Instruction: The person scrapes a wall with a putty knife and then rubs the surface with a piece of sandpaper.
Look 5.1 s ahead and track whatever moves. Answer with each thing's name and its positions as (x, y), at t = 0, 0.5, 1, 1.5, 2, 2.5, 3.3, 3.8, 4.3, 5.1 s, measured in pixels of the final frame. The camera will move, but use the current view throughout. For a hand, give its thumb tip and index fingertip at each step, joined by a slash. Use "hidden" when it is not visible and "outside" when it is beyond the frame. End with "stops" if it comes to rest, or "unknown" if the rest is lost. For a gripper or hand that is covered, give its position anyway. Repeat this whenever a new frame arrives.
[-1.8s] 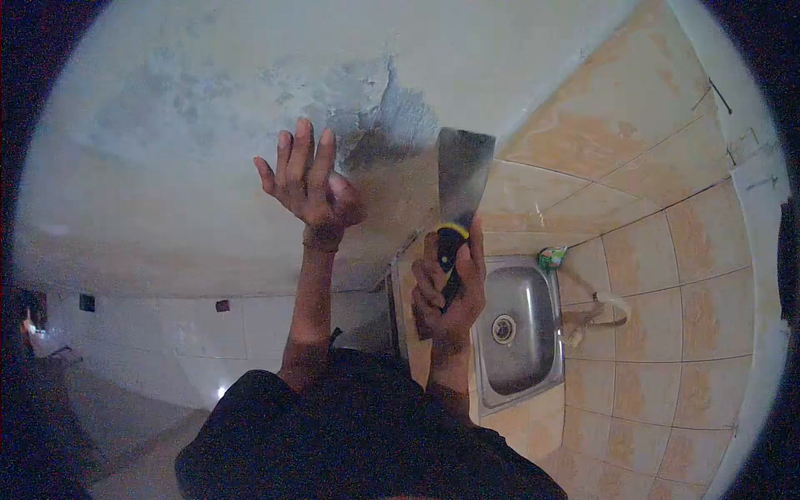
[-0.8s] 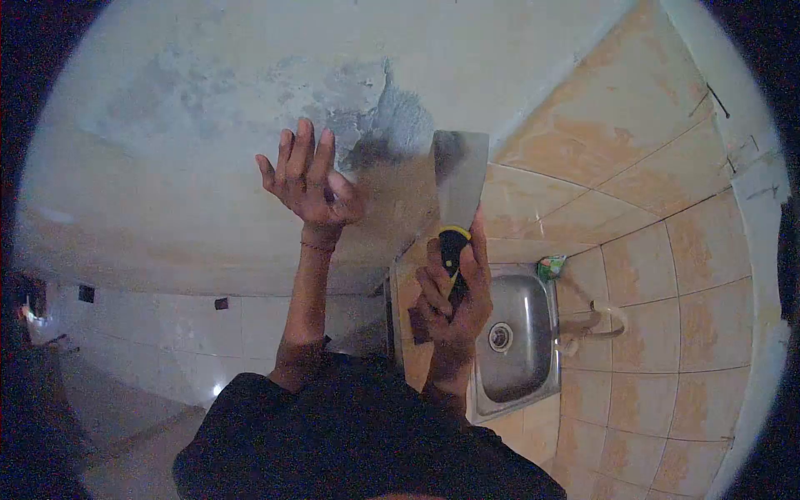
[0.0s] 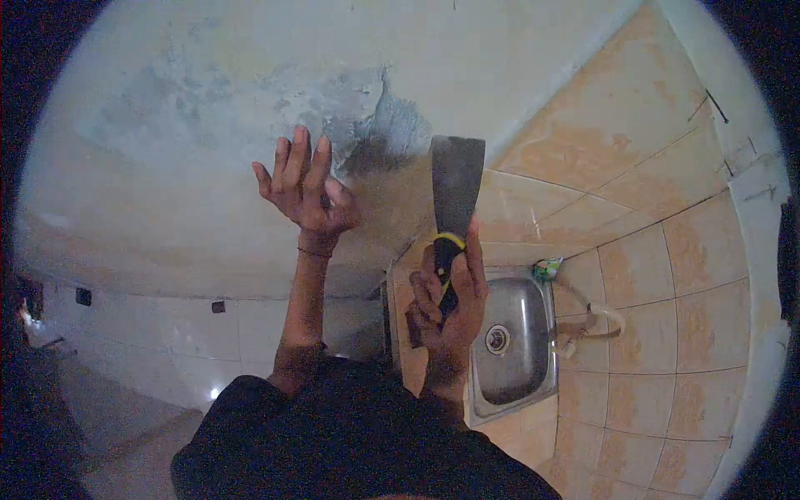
left hand: (325, 177)/(325, 138) (323, 176)/(323, 136) (322, 178)/(323, 138) (320, 178)/(322, 140) (321, 178)/(323, 141) (324, 178)/(322, 140) (324, 179)/(318, 139) (325, 179)/(318, 140) (329, 178)/(322, 141) (322, 195)/(317, 147)
right hand: (462, 249)/(473, 218) (463, 250)/(468, 208) (464, 258)/(469, 219) (464, 249)/(468, 216) (469, 260)/(467, 218) (468, 249)/(466, 212) (462, 253)/(461, 213) (462, 258)/(462, 217) (467, 257)/(460, 221) (471, 264)/(454, 220)

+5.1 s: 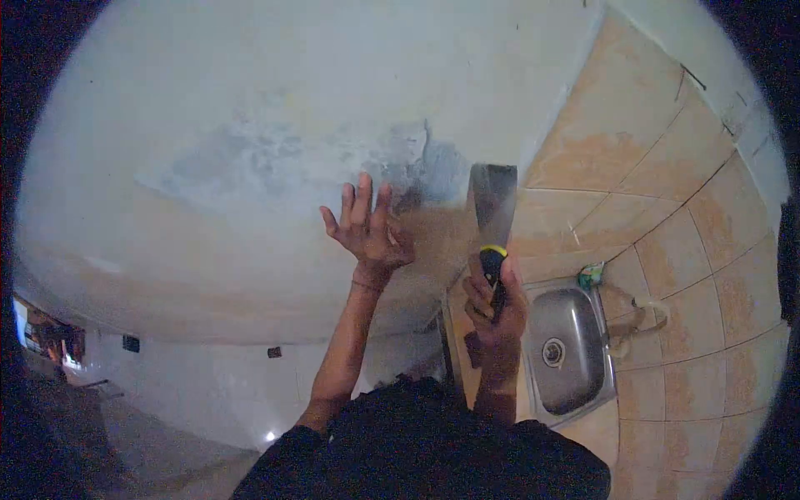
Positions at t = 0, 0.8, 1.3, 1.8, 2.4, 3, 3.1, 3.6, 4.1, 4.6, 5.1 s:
putty knife with black and yellow handle: (494, 242) (499, 247) (506, 237) (506, 236) (506, 234) (503, 235) (506, 235) (502, 234) (498, 230) (507, 248) (475, 275)
left hand: (389, 220)/(382, 183) (395, 203)/(384, 156) (399, 199)/(385, 155) (398, 200)/(383, 156) (397, 201)/(379, 156) stops
right hand: (513, 259)/(495, 228) (519, 264)/(511, 221) (529, 255)/(511, 212) (522, 254)/(511, 212) (522, 254)/(512, 209) (524, 258)/(513, 208) (525, 258)/(513, 209) (519, 259)/(510, 209) (515, 252)/(509, 204) (524, 269)/(514, 222) (474, 294)/(481, 256)

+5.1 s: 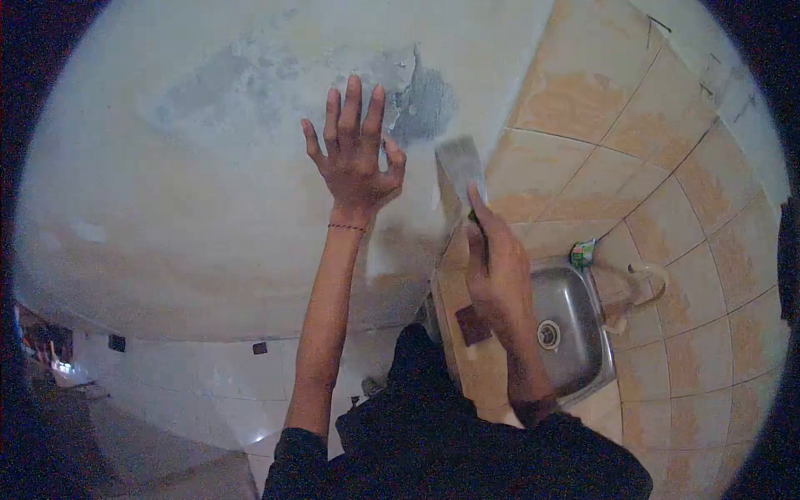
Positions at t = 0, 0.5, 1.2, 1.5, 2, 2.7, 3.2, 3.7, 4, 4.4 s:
putty knife with black and yellow handle: (474, 207) (494, 187) (491, 178) (490, 177) (488, 174) (485, 168) stops
right hand: (474, 228)/(479, 187) (508, 209)/(506, 173) (512, 193)/(491, 164) (509, 191)/(490, 163) (509, 187)/(491, 159) (508, 182)/(491, 154) stops

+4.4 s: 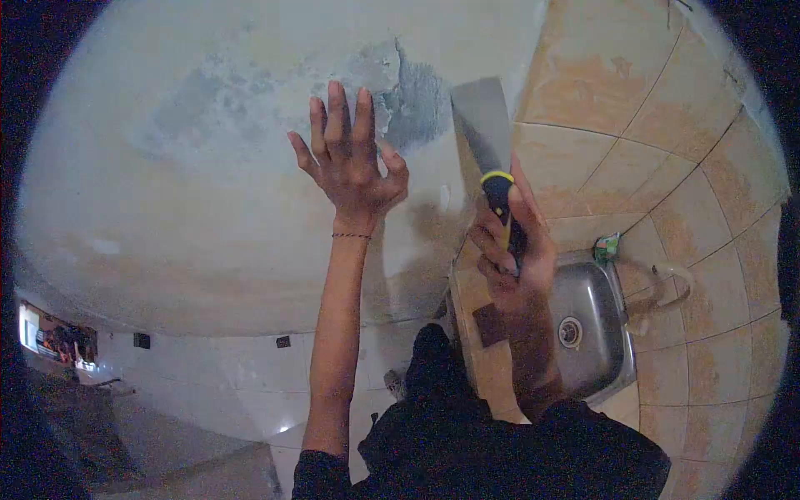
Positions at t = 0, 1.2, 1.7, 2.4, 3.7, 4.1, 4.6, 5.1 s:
putty knife with black and yellow handle: (496, 172) (501, 171) (492, 154) (440, 193) (449, 185) (449, 167) stops
right hand: (521, 191)/(505, 156) (524, 190)/(511, 156) (530, 178)/(498, 136) (432, 214)/(457, 165) (479, 196)/(451, 176) (475, 187)/(456, 191) (481, 191)/(469, 205) (488, 193)/(478, 214)

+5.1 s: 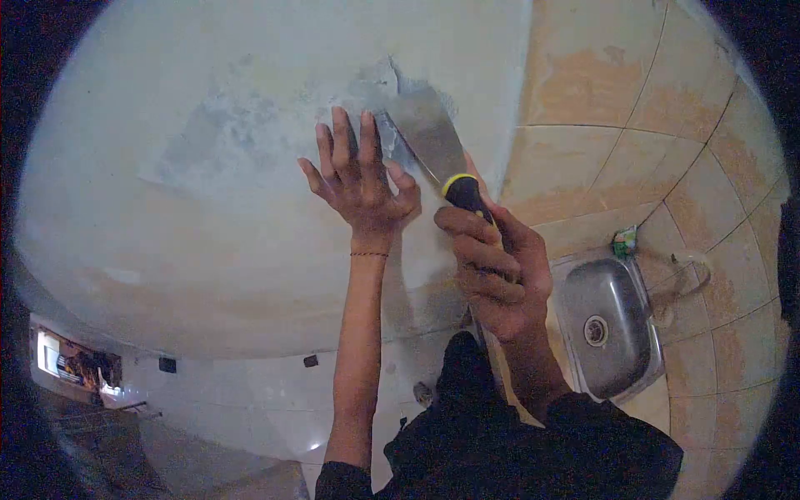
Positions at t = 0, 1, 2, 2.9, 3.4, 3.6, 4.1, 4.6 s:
putty knife with black and yellow handle: (458, 176) (469, 175) (480, 178) (477, 181) (474, 177) (468, 170) (470, 179) (483, 163)
right hand: (495, 197)/(487, 219) (504, 200)/(497, 215) (515, 199)/(508, 215) (511, 196)/(474, 177) (510, 196)/(466, 169) (508, 189)/(463, 151) (503, 197)/(462, 160) (538, 183)/(484, 141)

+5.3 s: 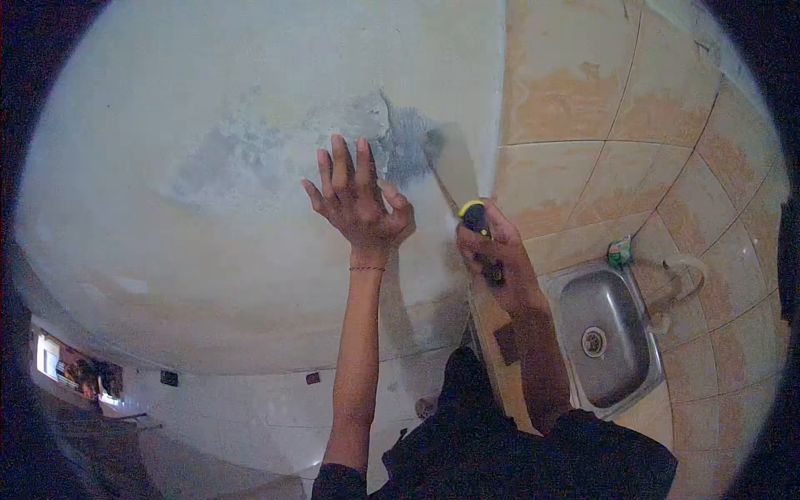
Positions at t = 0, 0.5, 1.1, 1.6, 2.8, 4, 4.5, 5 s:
putty knife with black and yellow handle: (466, 206) (461, 203) (464, 192) (465, 191) (479, 204) (488, 179) (482, 175) (482, 183)
right hand: (466, 229)/(463, 216) (498, 213)/(460, 178) (499, 201)/(452, 166) (499, 201)/(455, 169) (482, 217)/(472, 208) (502, 193)/(497, 163) (497, 194)/(492, 162) (499, 202)/(498, 171)

